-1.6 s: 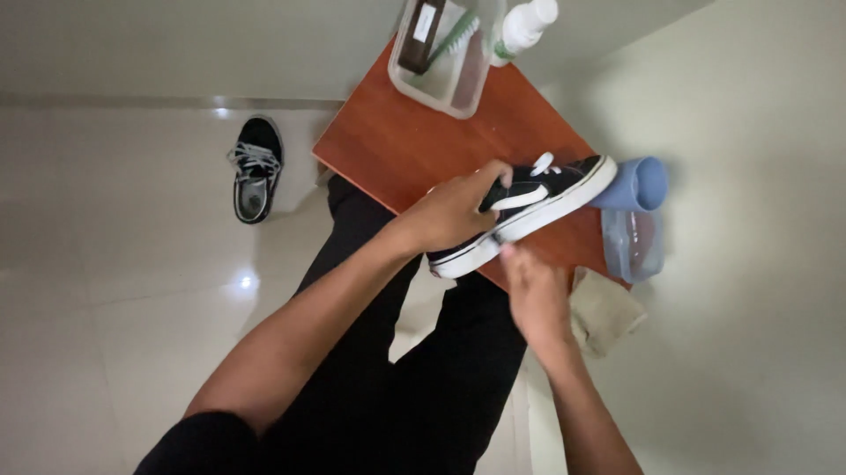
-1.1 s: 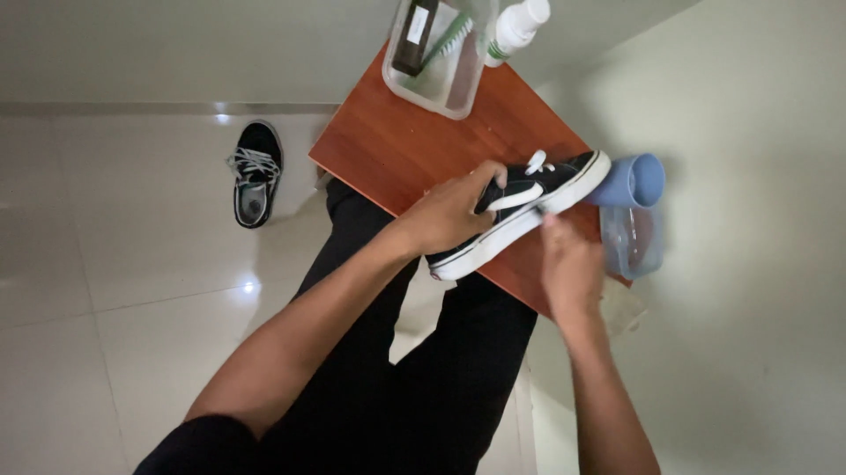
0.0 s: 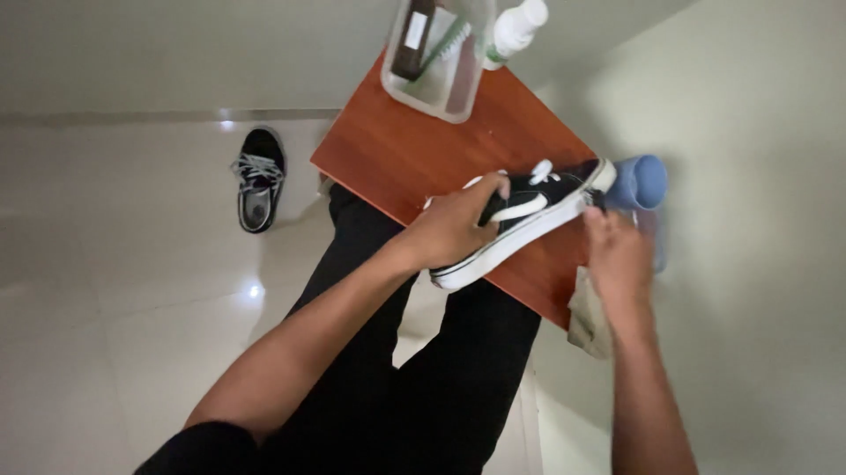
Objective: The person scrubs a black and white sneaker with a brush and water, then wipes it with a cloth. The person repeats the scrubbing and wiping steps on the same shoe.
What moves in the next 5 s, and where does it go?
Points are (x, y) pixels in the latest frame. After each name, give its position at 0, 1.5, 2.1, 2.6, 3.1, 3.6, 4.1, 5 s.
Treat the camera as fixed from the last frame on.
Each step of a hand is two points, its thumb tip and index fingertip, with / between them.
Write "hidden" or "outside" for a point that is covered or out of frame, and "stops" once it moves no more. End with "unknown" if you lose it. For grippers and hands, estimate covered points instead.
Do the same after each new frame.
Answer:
black and white sneaker: (525, 218) (525, 214) (526, 215) (528, 216) (527, 201) (525, 202) (533, 224) (499, 216)
black toothbrush: (596, 203) (488, 265) (488, 262) (560, 226) (541, 243) (562, 259) (508, 295) (478, 95)
left hand: (498, 227)/(507, 192) (495, 224)/(506, 190) (499, 224)/(507, 190) (506, 220)/(512, 189) (509, 187)/(519, 158) (500, 188)/(498, 157) (509, 218)/(520, 190) (490, 138)/(479, 108)
right hand: (584, 207)/(593, 236) (489, 273)/(493, 282) (485, 258)/(511, 284) (560, 235)/(557, 252) (552, 247)/(530, 276) (563, 258)/(556, 252) (520, 296)/(515, 280) (476, 82)/(485, 65)

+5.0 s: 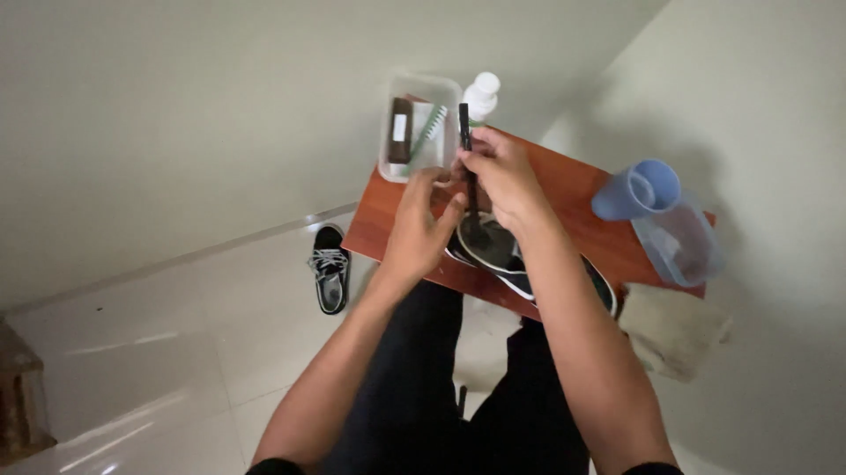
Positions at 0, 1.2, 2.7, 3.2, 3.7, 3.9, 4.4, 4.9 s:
black and white sneaker: (509, 264) (509, 264) (509, 264) (530, 270) (534, 275) (527, 271) (533, 246) (515, 248)
black toothbrush: (468, 158) (418, 147) stops
beige cloth: (671, 330) (671, 330) (566, 341) (611, 336) (628, 287) (591, 264) (500, 291) (407, 340)
left hand: (465, 195)/(453, 173) (628, 320)/(628, 304) (585, 337)/(559, 308) (491, 276)/(483, 275) (514, 274)/(497, 278) (508, 272)/(496, 272) (495, 252)/(492, 256) (495, 240)/(480, 256)
right hand: (459, 150)/(468, 134) (661, 305)/(690, 281) (579, 349)/(579, 317) (614, 374)/(616, 329) (598, 310)/(649, 290) (581, 290)/(626, 253) (500, 304)/(512, 283) (414, 361)/(417, 332)

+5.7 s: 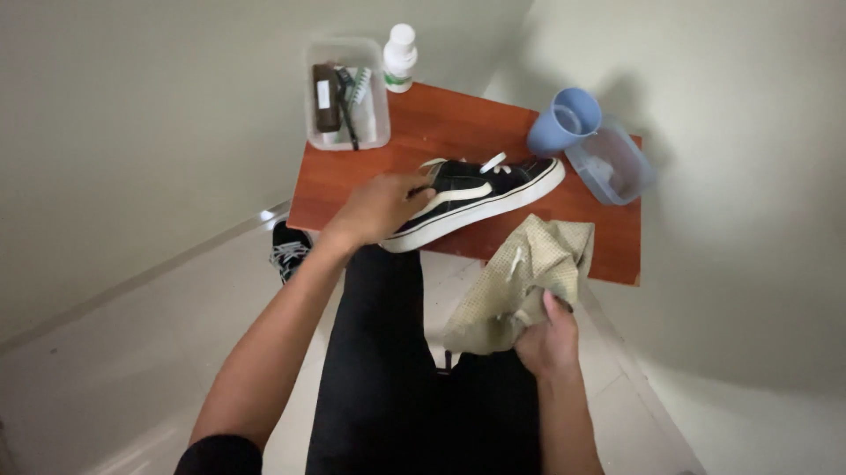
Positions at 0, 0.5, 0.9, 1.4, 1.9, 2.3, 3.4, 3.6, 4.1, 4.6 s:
black and white sneaker: (465, 201) (465, 189) (456, 184) (458, 181) (459, 175) (463, 178) (468, 210) stops
black toothbrush: (348, 112) (348, 112) (348, 112) (348, 112) (348, 112) (348, 112) (348, 112) (348, 112) (348, 112) (343, 93)
beige cloth: (526, 281) (519, 300) (551, 264) (537, 186) (431, 246) (536, 236) (627, 244) (620, 229) (607, 228) (620, 229)
left hand: (431, 194)/(434, 182) (423, 177)/(429, 177) (415, 171)/(413, 168) (415, 171)/(424, 160) (416, 176)/(419, 157) (434, 224)/(422, 150) (611, 257)/(633, 244) (601, 262)/(622, 243) (561, 242)/(575, 206) (339, 144)/(345, 128)
right hand: (556, 282)/(526, 267) (548, 289)/(546, 277) (568, 259)/(587, 227) (524, 214)/(553, 177) (441, 267)/(455, 223) (537, 233)/(572, 213) (633, 245)/(632, 269) (614, 254)/(617, 250) (620, 246)/(634, 231) (336, 154)/(336, 119)

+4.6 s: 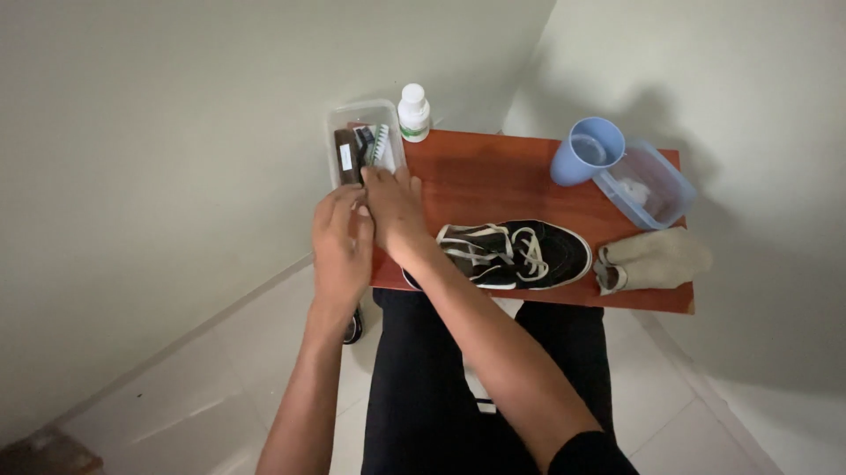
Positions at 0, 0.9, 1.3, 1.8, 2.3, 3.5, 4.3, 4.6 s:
black and white sneaker: (502, 256) (502, 256) (502, 256) (502, 256) (502, 256) (494, 250) (488, 232) (484, 243)
black toothbrush: (365, 152) (506, 167) (681, 207) (648, 199) (674, 187) (592, 236) (558, 233) (580, 232)
left hand: (362, 209)/(366, 193) (508, 193)/(497, 162) (671, 236)/(671, 200) (632, 217)/(637, 195) (633, 225)/(639, 199) (490, 228)/(468, 228) (504, 240)/(481, 193) (496, 273)/(482, 216)
right hand: (363, 208)/(362, 175) (536, 189)/(530, 180) (696, 252)/(685, 239) (666, 230)/(660, 220) (707, 212)/(694, 239) (622, 238)/(597, 255) (565, 217)/(598, 227) (579, 216)/(604, 222)

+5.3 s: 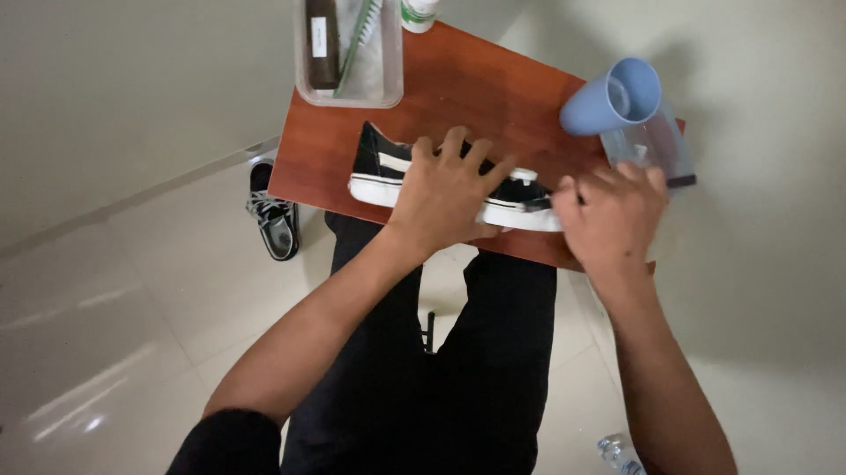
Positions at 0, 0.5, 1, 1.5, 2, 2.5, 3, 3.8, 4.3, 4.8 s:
black toothbrush: (562, 199) (542, 189) (561, 178) (585, 171) (586, 167) (567, 181) (566, 179) (569, 170) (585, 167) (620, 172)
left hand: (499, 231)/(510, 165) (508, 220)/(502, 163) (505, 221)/(500, 163) (497, 213)/(500, 147) (490, 227)/(501, 158) (495, 225)/(508, 159) (499, 221)/(515, 147) (495, 221)/(503, 155) (490, 226)/(503, 159) (497, 218)/(504, 147)
right hand: (571, 179)/(584, 209) (548, 170)/(562, 200) (586, 157)/(586, 190) (599, 146)/(596, 190) (588, 147)/(593, 165) (568, 164)/(575, 185) (546, 169)/(549, 194) (578, 163)/(579, 179) (586, 146)/(590, 174) (615, 159)/(616, 188)

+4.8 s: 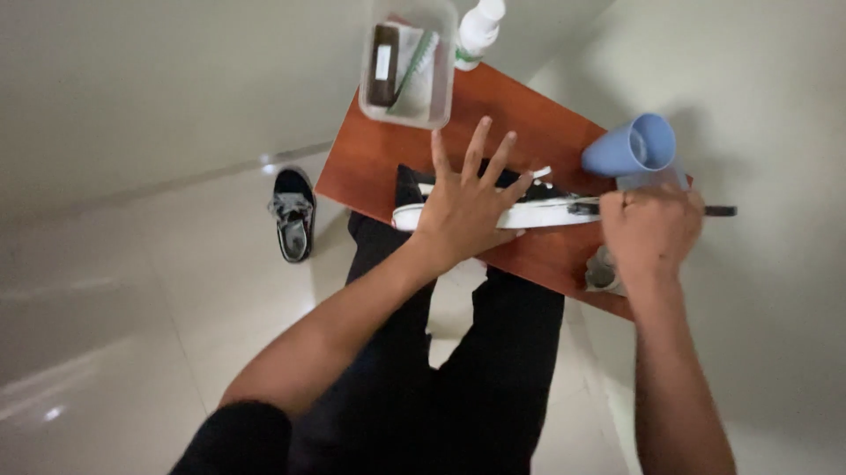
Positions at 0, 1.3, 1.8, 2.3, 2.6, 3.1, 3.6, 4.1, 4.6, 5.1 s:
black toothbrush: (634, 208) (638, 204) (618, 203) (600, 199) (624, 192) (634, 187) (627, 193) (626, 208) (636, 209) (660, 201)
left hand: (521, 236)/(534, 173) (526, 232)/(530, 167) (528, 229)/(532, 163) (531, 232)/(534, 166) (529, 234)/(537, 162) (528, 230)/(539, 161) (526, 235)/(530, 176) (524, 236)/(530, 176) (531, 236)/(537, 178) (527, 228)/(543, 157)
right hand: (630, 196)/(630, 223) (638, 187)/(637, 210) (599, 189)/(602, 205) (576, 188)/(581, 205) (616, 180)/(618, 204) (623, 170)/(628, 195) (620, 181)/(624, 194) (603, 195)/(608, 216) (620, 194)/(623, 209) (649, 180)/(650, 203)

